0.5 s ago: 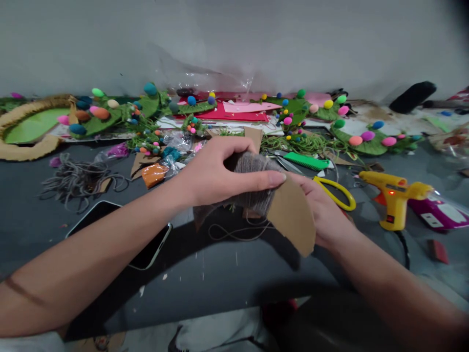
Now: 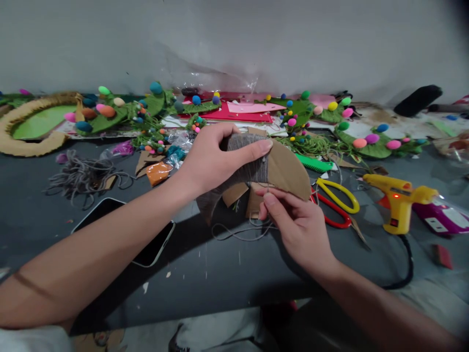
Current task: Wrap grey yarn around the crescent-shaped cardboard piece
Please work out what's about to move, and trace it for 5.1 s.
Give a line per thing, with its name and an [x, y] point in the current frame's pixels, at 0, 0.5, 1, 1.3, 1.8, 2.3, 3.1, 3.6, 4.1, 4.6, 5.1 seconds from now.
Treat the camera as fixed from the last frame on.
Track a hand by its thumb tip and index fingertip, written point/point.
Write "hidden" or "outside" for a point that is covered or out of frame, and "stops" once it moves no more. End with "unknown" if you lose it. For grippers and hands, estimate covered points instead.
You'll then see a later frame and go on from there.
crescent-shaped cardboard piece: [255, 162] [253, 160] [260, 184] [261, 187] [263, 185] [260, 170] [253, 162] [255, 174] [261, 187] [265, 183] [256, 165]
grey yarn strand: [249, 229] [247, 231] [286, 214] [296, 219] [287, 187] [267, 228] [260, 226] [283, 231] [298, 221] [286, 180] [267, 191]
left hand: [274, 145]/[246, 155] [272, 164]/[241, 160] [279, 199]/[245, 184] [283, 203]/[247, 187] [287, 199]/[252, 188] [284, 156]/[247, 164] [274, 152]/[239, 157] [277, 185]/[245, 174] [285, 206]/[253, 186] [289, 194]/[255, 181] [277, 153]/[240, 159]
right hand: [266, 196]/[256, 199] [266, 210]/[260, 214] [288, 200]/[288, 200] [289, 196]/[291, 195] [287, 185]/[288, 194] [271, 201]/[274, 217] [264, 204]/[254, 198] [285, 209]/[282, 209] [292, 199]/[291, 198] [285, 191]/[282, 199] [267, 207]/[263, 223]

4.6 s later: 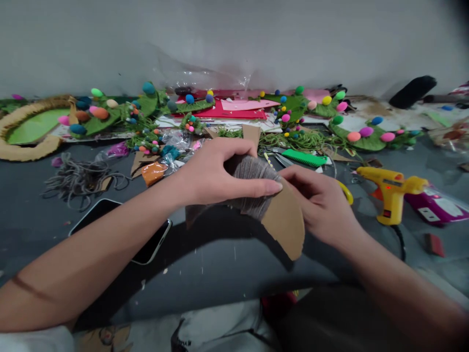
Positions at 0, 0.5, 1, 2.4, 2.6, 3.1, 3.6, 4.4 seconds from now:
crescent-shaped cardboard piece: [255, 178] [246, 161] [243, 154] [253, 180] [253, 172] [246, 164] [243, 155] [253, 183]
grey yarn strand: [276, 175] [259, 186] [257, 190] [276, 179] [268, 191] [260, 193] [256, 194] [281, 188]
left hand: [278, 188]/[246, 177] [265, 148]/[231, 155] [264, 156]/[228, 155] [277, 195]/[244, 182] [277, 175]/[245, 172] [265, 155]/[231, 161] [265, 159]/[231, 157] [280, 202]/[245, 187]
right hand: [275, 185]/[273, 193] [259, 202]/[256, 218] [256, 205]/[253, 218] [276, 184]/[276, 194] [266, 198]/[268, 197] [258, 200]/[256, 221] [257, 207]/[256, 225] [289, 189]/[282, 190]

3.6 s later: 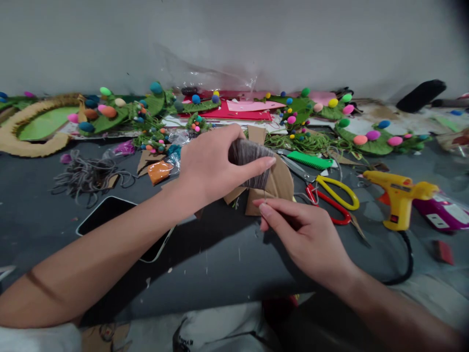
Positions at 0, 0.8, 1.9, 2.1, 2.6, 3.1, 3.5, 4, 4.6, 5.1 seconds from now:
crescent-shaped cardboard piece: [251, 156] [260, 185] [261, 178] [261, 170] [244, 153] [247, 162] [256, 180] [258, 182] [259, 181] [258, 170]
grey yarn strand: [263, 196] [288, 190] [273, 215] [272, 217] [259, 198] [267, 211] [279, 188] [282, 186] [282, 184] [274, 211]
left hand: [273, 161]/[238, 158] [288, 204]/[252, 188] [290, 190]/[252, 179] [286, 175]/[252, 171] [264, 159]/[231, 156] [270, 170]/[237, 163] [281, 193]/[244, 180] [276, 195]/[250, 184] [283, 200]/[247, 182] [283, 178]/[250, 171]
right hand: [264, 209]/[262, 226] [297, 191]/[290, 193] [288, 184]/[284, 192] [273, 208]/[277, 211] [257, 207]/[256, 226] [271, 206]/[266, 209] [290, 193]/[283, 192] [290, 189]/[285, 190] [288, 186]/[284, 190] [262, 208]/[265, 212]

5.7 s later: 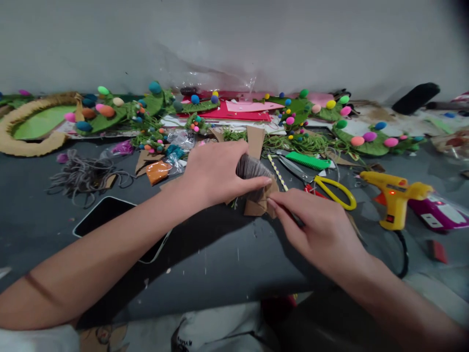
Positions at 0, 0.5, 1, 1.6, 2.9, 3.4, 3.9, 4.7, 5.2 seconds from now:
crescent-shaped cardboard piece: [250, 168] [257, 183] [260, 184] [260, 177] [251, 170] [258, 183] [259, 175] [253, 163] [250, 158]
grey yarn strand: [267, 198] [280, 188] [283, 186] [285, 182] [269, 197] [278, 189] [284, 178] [271, 191] [268, 186]
left hand: [274, 180]/[239, 168] [268, 197]/[250, 179] [276, 202]/[248, 181] [285, 194]/[248, 175] [269, 181]/[237, 168] [275, 202]/[245, 177] [286, 192]/[247, 173] [275, 163]/[240, 164] [272, 156]/[240, 158]
right hand: [275, 208]/[267, 206] [292, 191]/[286, 189] [294, 190]/[286, 191] [273, 195]/[267, 197] [279, 203]/[273, 202] [289, 191]/[284, 190] [280, 185]/[276, 190] [270, 192]/[267, 209] [266, 195]/[258, 208]

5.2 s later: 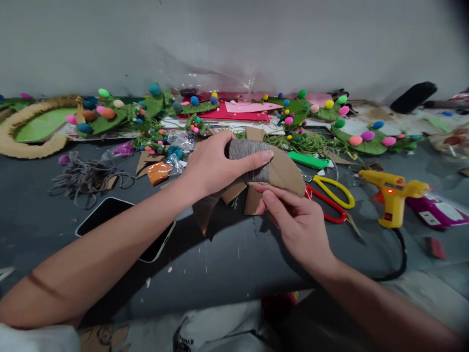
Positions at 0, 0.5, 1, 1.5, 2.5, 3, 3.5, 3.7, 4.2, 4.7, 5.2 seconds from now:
crescent-shaped cardboard piece: [248, 157] [244, 154] [248, 168] [256, 180] [254, 164] [249, 157] [247, 153] [247, 157] [250, 169] [240, 150] [233, 153]
grey yarn strand: [266, 185] [260, 188] [269, 190] [280, 187] [272, 193] [268, 185] [265, 193] [261, 192] [265, 197] [280, 184] [263, 203]
left hand: [270, 156]/[238, 158] [265, 163]/[231, 150] [270, 180]/[234, 165] [275, 196]/[242, 177] [280, 165]/[241, 167] [272, 156]/[238, 158] [269, 160]/[234, 153] [271, 166]/[236, 151] [270, 183]/[235, 169] [279, 211]/[274, 206] [262, 201]/[250, 210]
right hand: [265, 194]/[257, 206] [262, 198]/[255, 205] [280, 197]/[276, 195] [290, 188]/[286, 188] [269, 199]/[267, 212] [267, 192]/[258, 201] [264, 191]/[253, 193] [260, 198]/[255, 206] [277, 199]/[272, 198] [283, 185]/[283, 190] [268, 205]/[272, 208]

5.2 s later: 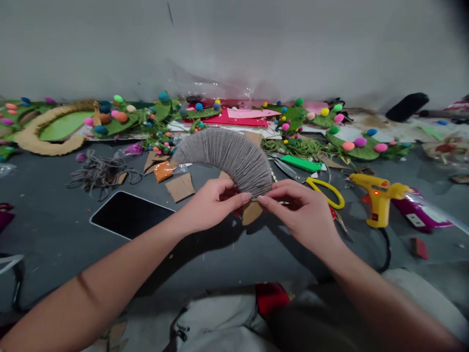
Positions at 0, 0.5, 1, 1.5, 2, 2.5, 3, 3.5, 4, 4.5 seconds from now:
crescent-shaped cardboard piece: [232, 154] [231, 159] [229, 157] [227, 160] [229, 158] [230, 159] [216, 150] [217, 145] stops
grey yarn strand: [256, 198] [259, 203] [258, 205] [261, 199] [262, 196] [266, 194] [267, 195] [259, 182] stops
yellow hot glue gun: [380, 196] [380, 196] [380, 196] [380, 196] [380, 196] [380, 196] [380, 196] [380, 196] [341, 190] [273, 208]
left hand: [256, 197]/[245, 205] [253, 210]/[248, 207] [251, 210]/[243, 210] [252, 208]/[241, 212] [253, 208]/[243, 211] [254, 212]/[246, 211] [239, 191]/[231, 196] [232, 182]/[222, 189] [237, 190]/[225, 195] [237, 192]/[227, 196]
right hand: [261, 201]/[264, 203] [259, 205]/[268, 209] [257, 208]/[264, 208] [257, 199]/[257, 203] [259, 198]/[258, 200] [265, 193]/[260, 196] [280, 196]/[282, 210] [359, 207]/[386, 222] [317, 201]/[318, 204] [266, 218]/[268, 221]

